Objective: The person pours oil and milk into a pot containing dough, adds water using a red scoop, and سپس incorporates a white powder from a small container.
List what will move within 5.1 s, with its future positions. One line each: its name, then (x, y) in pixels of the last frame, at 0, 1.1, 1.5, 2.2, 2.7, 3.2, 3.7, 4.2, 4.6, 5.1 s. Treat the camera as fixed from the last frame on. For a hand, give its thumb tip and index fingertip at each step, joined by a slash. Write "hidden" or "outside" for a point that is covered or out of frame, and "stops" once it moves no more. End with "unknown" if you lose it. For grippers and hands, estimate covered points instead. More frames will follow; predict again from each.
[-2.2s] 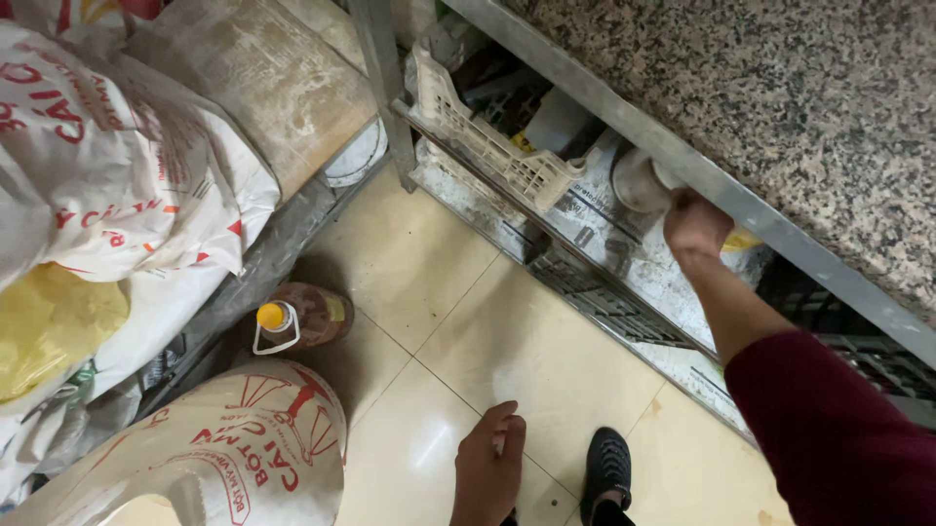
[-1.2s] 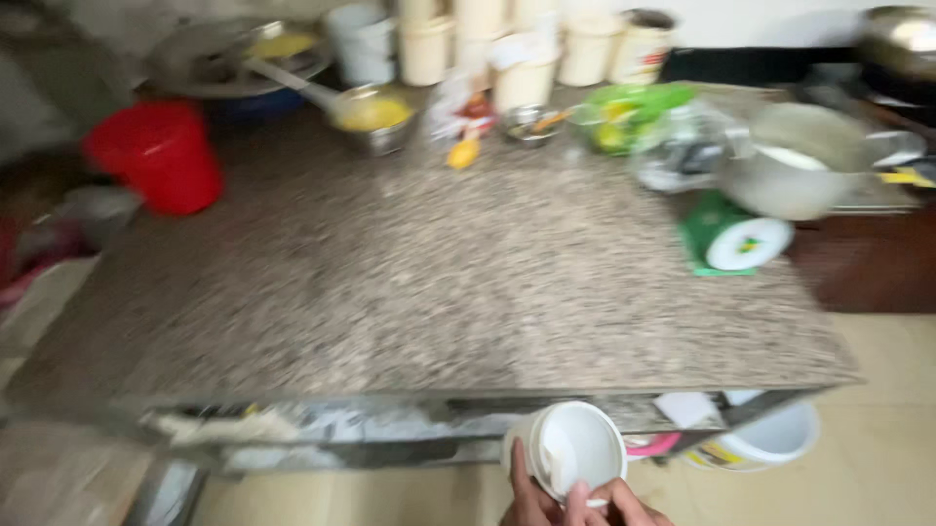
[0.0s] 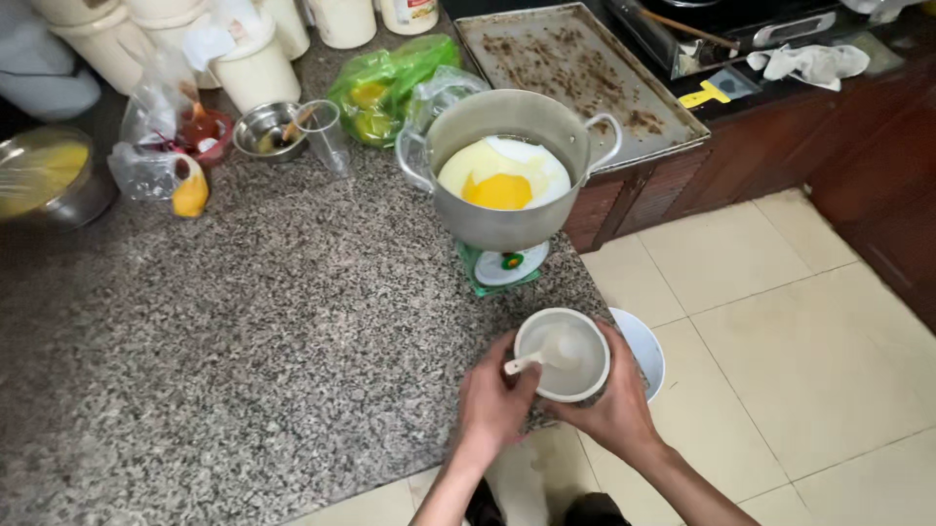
small white plastic container: (562, 355) (541, 328) (542, 320) (544, 313) (548, 310) (557, 313) (564, 321) (540, 350) (447, 500) outside
white plastic spoon: (538, 357) (521, 352) (512, 343) (525, 342) (521, 336) (478, 226) (539, 132) (530, 353) outside outside
left hand: (533, 364)/(522, 334) (497, 399)/(497, 375) (485, 393)/(483, 366) (492, 398)/(492, 370) (486, 394)/(483, 365) (448, 284)/(433, 256) (535, 181)/(534, 156) (500, 385)/(506, 369) outside outside
right hand: (541, 403)/(592, 320) (554, 384)/(559, 280) (549, 377)/(556, 272) (550, 372)/(562, 265) (553, 367)/(566, 261) (561, 366)/(579, 263) (566, 374)/(586, 276) (551, 407)/(555, 297) outside/(439, 432) outside

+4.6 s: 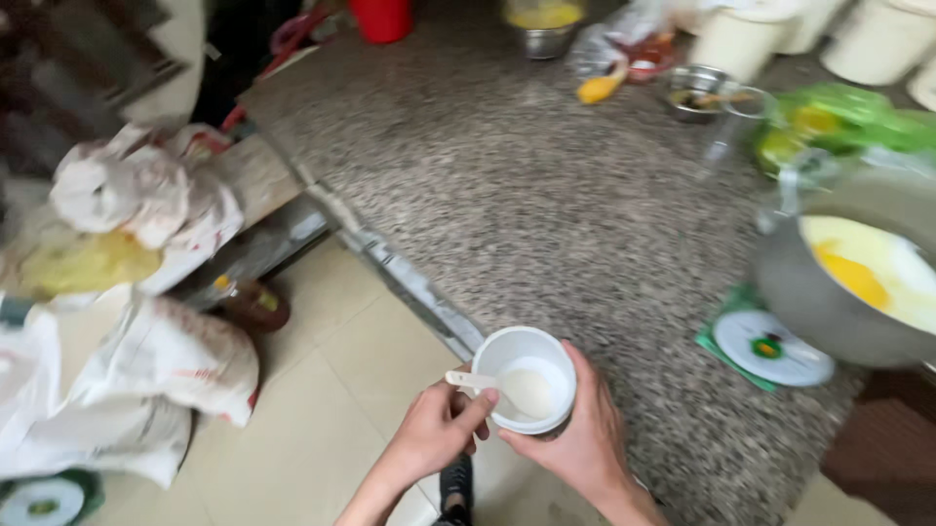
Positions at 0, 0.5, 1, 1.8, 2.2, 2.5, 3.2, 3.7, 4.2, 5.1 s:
small white plastic container: (524, 381) (363, 320) (399, 247) hidden hidden hidden hidden hidden hidden hidden
white plastic spoon: (499, 386) (350, 324) (391, 255) hidden hidden hidden hidden hidden hidden hidden
left hand: (492, 393)/(484, 368) (343, 337)/(347, 348) (394, 257)/(394, 267) (382, 261)/(378, 257) (327, 278)/(321, 268) (494, 242)/(501, 226) (735, 187)/(726, 193) outside unknown
right hand: (505, 435)/(568, 346) (382, 353)/(404, 286) (477, 334)/(510, 282) (448, 340)/(461, 298) (493, 330)/(502, 317) (835, 459)/(820, 448) outside outside unknown

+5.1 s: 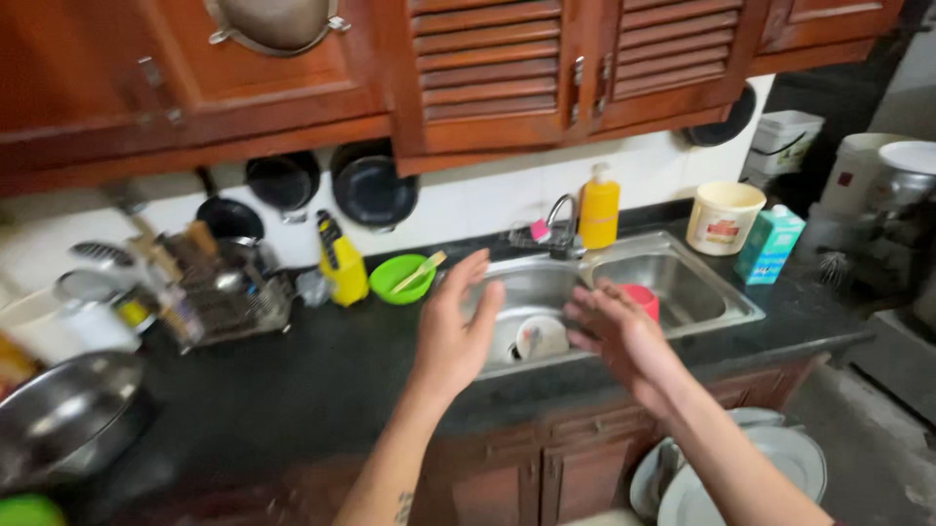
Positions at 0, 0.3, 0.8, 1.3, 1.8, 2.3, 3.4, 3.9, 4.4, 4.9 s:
louvered wooden cabinet door: (487, 73) (487, 73) (499, 34) (436, 72) (342, 85) (324, 125) (362, 123) (353, 126) (440, 65) (481, 55)
pink patterned bowl: hidden hidden hidden (470, 68) (414, 100) (406, 105) (405, 108) (414, 98) (516, 102) (592, 259)
left hand: (496, 291)/(482, 257) (571, 147)/(556, 124) (575, 119)/(551, 97) (490, 183)/(457, 150) (406, 226)/(366, 204) (365, 269)/(361, 253) (387, 267)/(367, 233) (391, 273)/(367, 231) (496, 187)/(450, 146) (588, 126)/(544, 96)
right hand: (590, 289)/(594, 283) (599, 168)/(608, 168) (584, 173)/(575, 170) (510, 144)/(499, 143) (416, 119)/(421, 89) (385, 137)/(387, 107) (382, 115)/(402, 113) (398, 96)/(406, 102) (530, 129)/(514, 132) (613, 283)/(596, 270)

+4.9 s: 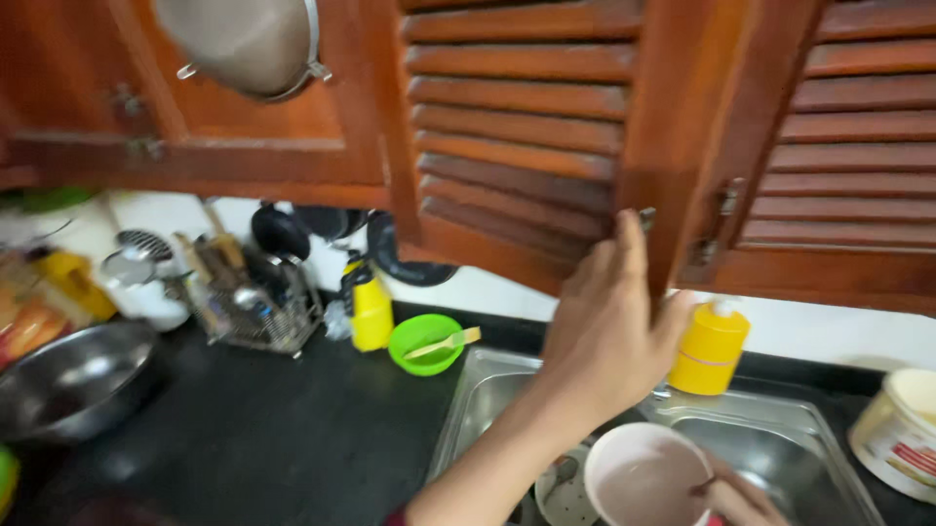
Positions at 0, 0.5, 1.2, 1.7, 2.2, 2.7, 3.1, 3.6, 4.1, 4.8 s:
louvered wooden cabinet door: (534, 131) (380, 199) hidden hidden hidden hidden hidden hidden hidden hidden
pink patterned bowl: (648, 478) (338, 516) outside outside outside outside outside outside outside outside
left hand: (686, 296)/(627, 215) (408, 389)/(421, 325) outside outside outside outside outside outside outside outside
right hand: (696, 487)/(677, 449) (402, 469)/(387, 449) (17, 507)/(16, 516) outside outside outside outside outside outside outside

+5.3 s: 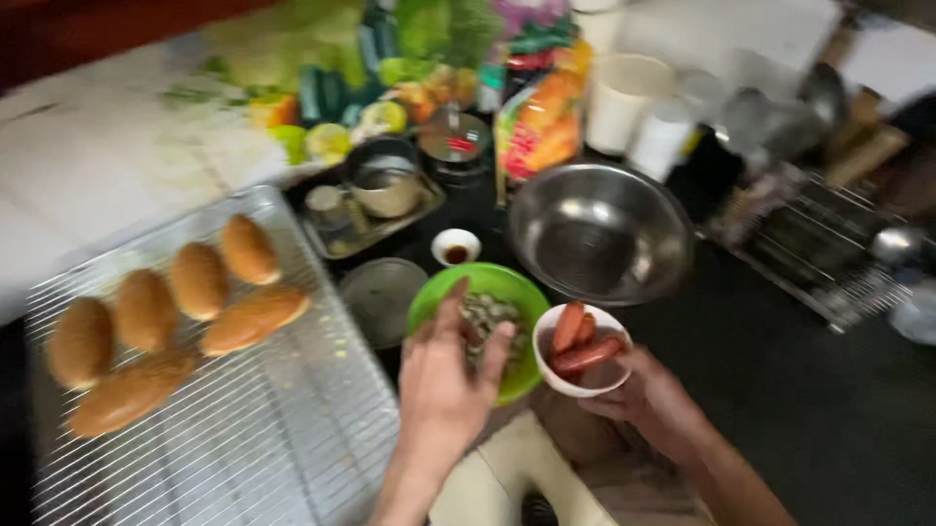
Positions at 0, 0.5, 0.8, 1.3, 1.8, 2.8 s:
pink patterned bowl: (582, 351) (662, 361) (638, 348) (636, 341) (690, 360) hidden
red sausage: (582, 336) (655, 352) (632, 338) (629, 330) hidden hidden
red sausage: (566, 329) (643, 345) (619, 333) (616, 327) hidden hidden
red sausage: (588, 355) (666, 365) (640, 352) (641, 345) (692, 366) hidden
left hand: (506, 332)/(467, 281) (589, 401)/(562, 358) (564, 429)/(532, 393) (574, 417)/(558, 421) (614, 364)/(624, 371) outside
right hand: (614, 359)/(596, 344) (676, 366)/(667, 354) (654, 355)/(645, 341) (644, 350)/(640, 332) (598, 275)/(539, 271) outside

